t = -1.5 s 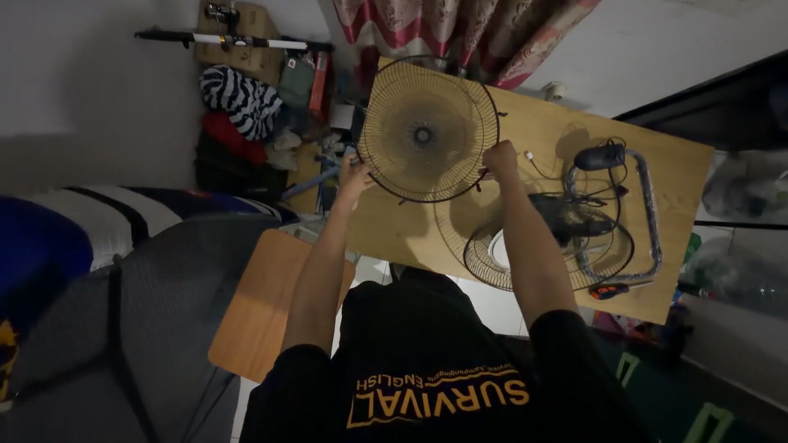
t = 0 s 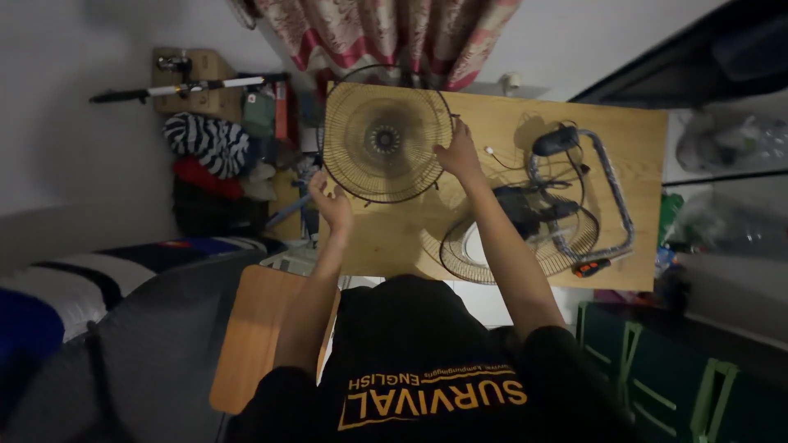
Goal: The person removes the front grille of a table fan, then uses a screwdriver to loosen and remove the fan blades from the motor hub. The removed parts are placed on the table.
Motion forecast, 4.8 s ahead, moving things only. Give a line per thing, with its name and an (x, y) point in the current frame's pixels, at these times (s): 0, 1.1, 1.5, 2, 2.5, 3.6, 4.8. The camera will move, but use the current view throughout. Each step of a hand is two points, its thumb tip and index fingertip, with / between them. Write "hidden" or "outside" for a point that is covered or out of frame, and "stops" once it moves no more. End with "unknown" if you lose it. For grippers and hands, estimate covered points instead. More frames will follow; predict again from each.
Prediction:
black and orange screwdriver: (597, 265) (597, 265) (597, 265) (599, 257) (596, 277) (521, 274) (517, 264)
silver three-blade fan propeller: (499, 244) (499, 244) (499, 244) (499, 244) (492, 236) (492, 231) (481, 224)
left hand: (337, 183)/(322, 171) (498, 299)/(499, 293) (522, 296)/(522, 291) (528, 290)/(526, 284) (532, 249)/(529, 239) (523, 242)/(518, 234) (516, 237)/(511, 235)
right hand: (432, 144)/(460, 111) (619, 311)/(618, 305) (615, 288)/(621, 295) (610, 269)/(616, 277) (623, 299)/(610, 295) (552, 306)/(552, 321) (552, 294)/(555, 314)

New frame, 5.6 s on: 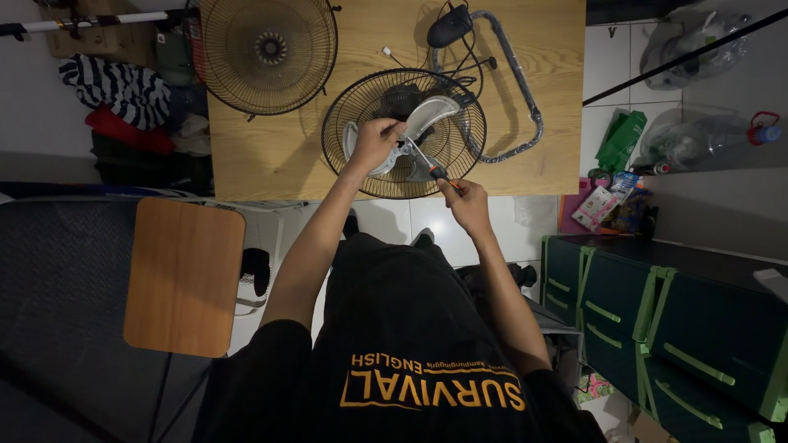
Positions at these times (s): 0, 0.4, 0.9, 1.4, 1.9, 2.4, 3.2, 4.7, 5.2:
left hand: (406, 127)/(405, 129) (406, 127)/(405, 130) (408, 129)/(406, 127) (412, 127)/(409, 128) (410, 126)/(406, 129) (410, 127)/(406, 131) (408, 126)/(404, 131) (393, 133)/(397, 127) (395, 139)/(397, 128)
right hand: (439, 182)/(448, 204) (439, 181)/(445, 202) (448, 173)/(441, 185) (435, 183)/(441, 176) (457, 172)/(443, 185) (452, 172)/(426, 181) (439, 189)/(450, 171) (445, 173)/(456, 162) (441, 173)/(451, 162)

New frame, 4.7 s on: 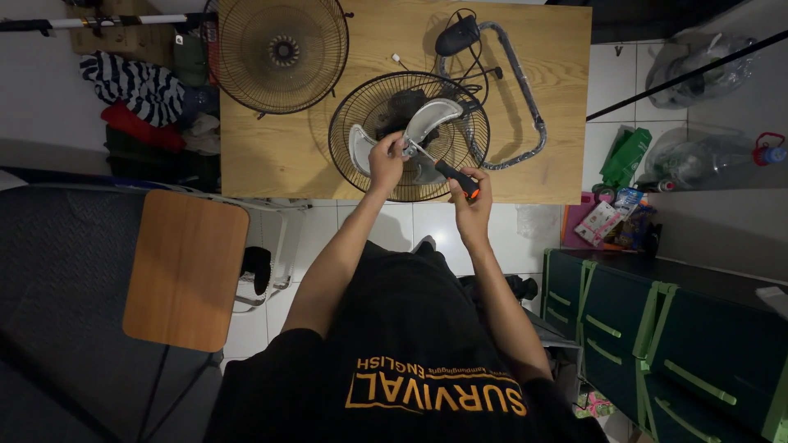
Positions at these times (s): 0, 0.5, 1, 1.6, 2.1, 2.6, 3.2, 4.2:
left hand: (402, 140)/(406, 134) (403, 146)/(406, 135) (405, 144)/(408, 136) (408, 142)/(410, 139) (411, 149)/(413, 142) (413, 146)/(414, 140) (416, 148)/(415, 139) (419, 140)/(417, 139)
right hand: (452, 180)/(463, 170) (448, 180)/(459, 169) (453, 183)/(459, 166) (456, 187)/(468, 173) (470, 186)/(468, 180) (462, 191)/(461, 185) (463, 192)/(472, 185) (449, 201)/(460, 186)

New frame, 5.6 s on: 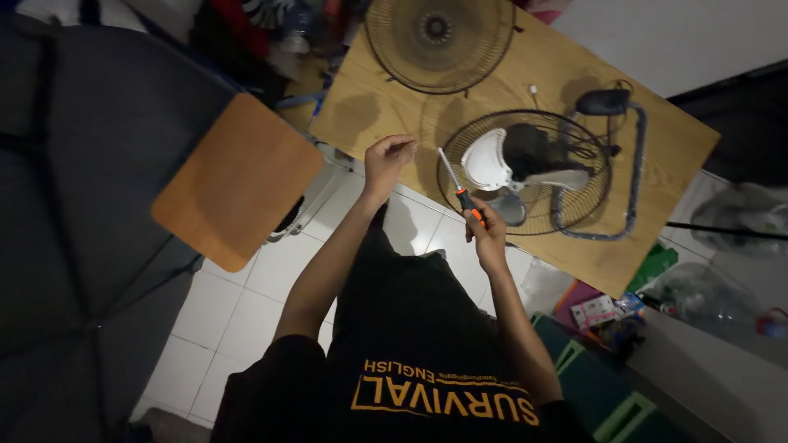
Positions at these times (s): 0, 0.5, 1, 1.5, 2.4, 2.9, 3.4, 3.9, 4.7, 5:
black and orange screwdriver: (464, 197) (423, 173) (422, 172) (449, 183) (562, 247) (563, 239) (560, 229) (552, 227) stops
silver three-blade fan propeller: (515, 182) (515, 182) (515, 182) (515, 182) (532, 174) (536, 179) (533, 177) stops
left hand: (413, 145)/(414, 139) (370, 104)/(370, 99) (373, 113)/(376, 112) (371, 115)/(372, 100) (559, 171)/(557, 163) (531, 169)/(530, 164) stops
right hand: (468, 211)/(467, 198) (426, 187)/(429, 178) (422, 185)/(426, 175) (448, 197)/(452, 187) (562, 259)/(559, 251) (563, 250)/(561, 245) (560, 239)/(560, 235) (553, 238)/(553, 232) stops

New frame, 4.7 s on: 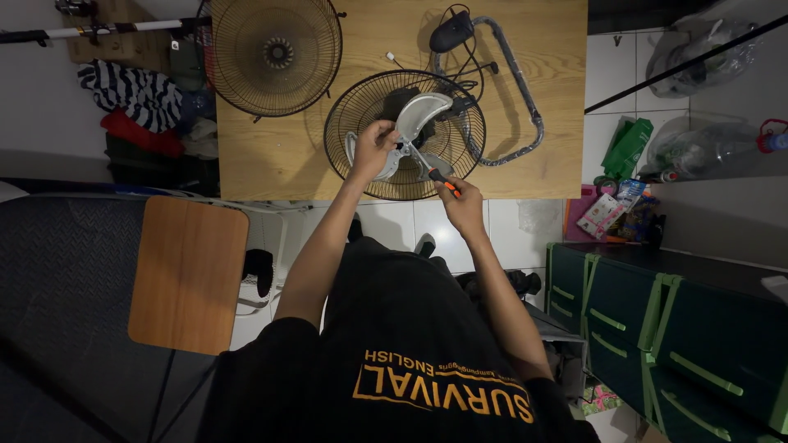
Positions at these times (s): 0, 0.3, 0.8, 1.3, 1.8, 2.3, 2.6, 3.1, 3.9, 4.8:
left hand: (397, 132)/(397, 127) (396, 133)/(396, 128) (410, 145)/(405, 136) (414, 144)/(413, 141) (409, 139)/(407, 135) (414, 141)/(407, 140) (408, 148)/(402, 142) stops
right hand: (438, 184)/(443, 180) (437, 184)/(441, 179) (453, 178)/(442, 174) (453, 178)/(449, 194) (447, 175)/(441, 182) (451, 171)/(451, 168) (465, 168)/(458, 172) (452, 174)/(450, 170) (442, 188)/(457, 172) (444, 186)/(463, 168)

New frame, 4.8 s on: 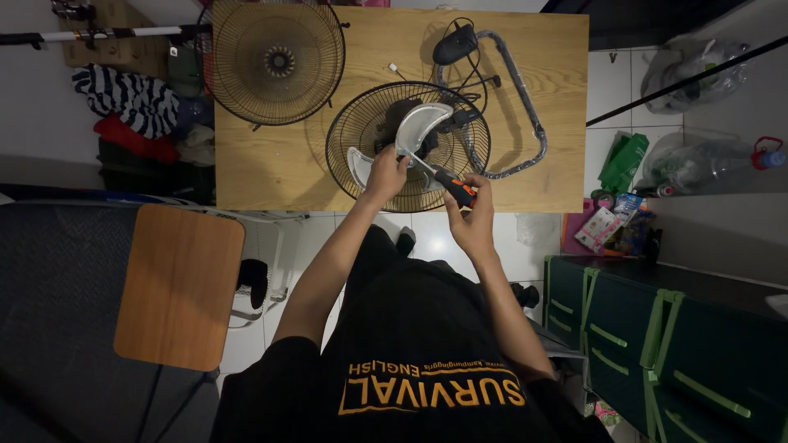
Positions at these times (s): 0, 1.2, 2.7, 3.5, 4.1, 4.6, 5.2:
right hand: (447, 196)/(466, 178) (446, 185)/(464, 163) (450, 191)/(461, 176) (454, 188)/(473, 172) (457, 193)/(464, 180) (463, 191)/(467, 183) (466, 191)/(470, 183)

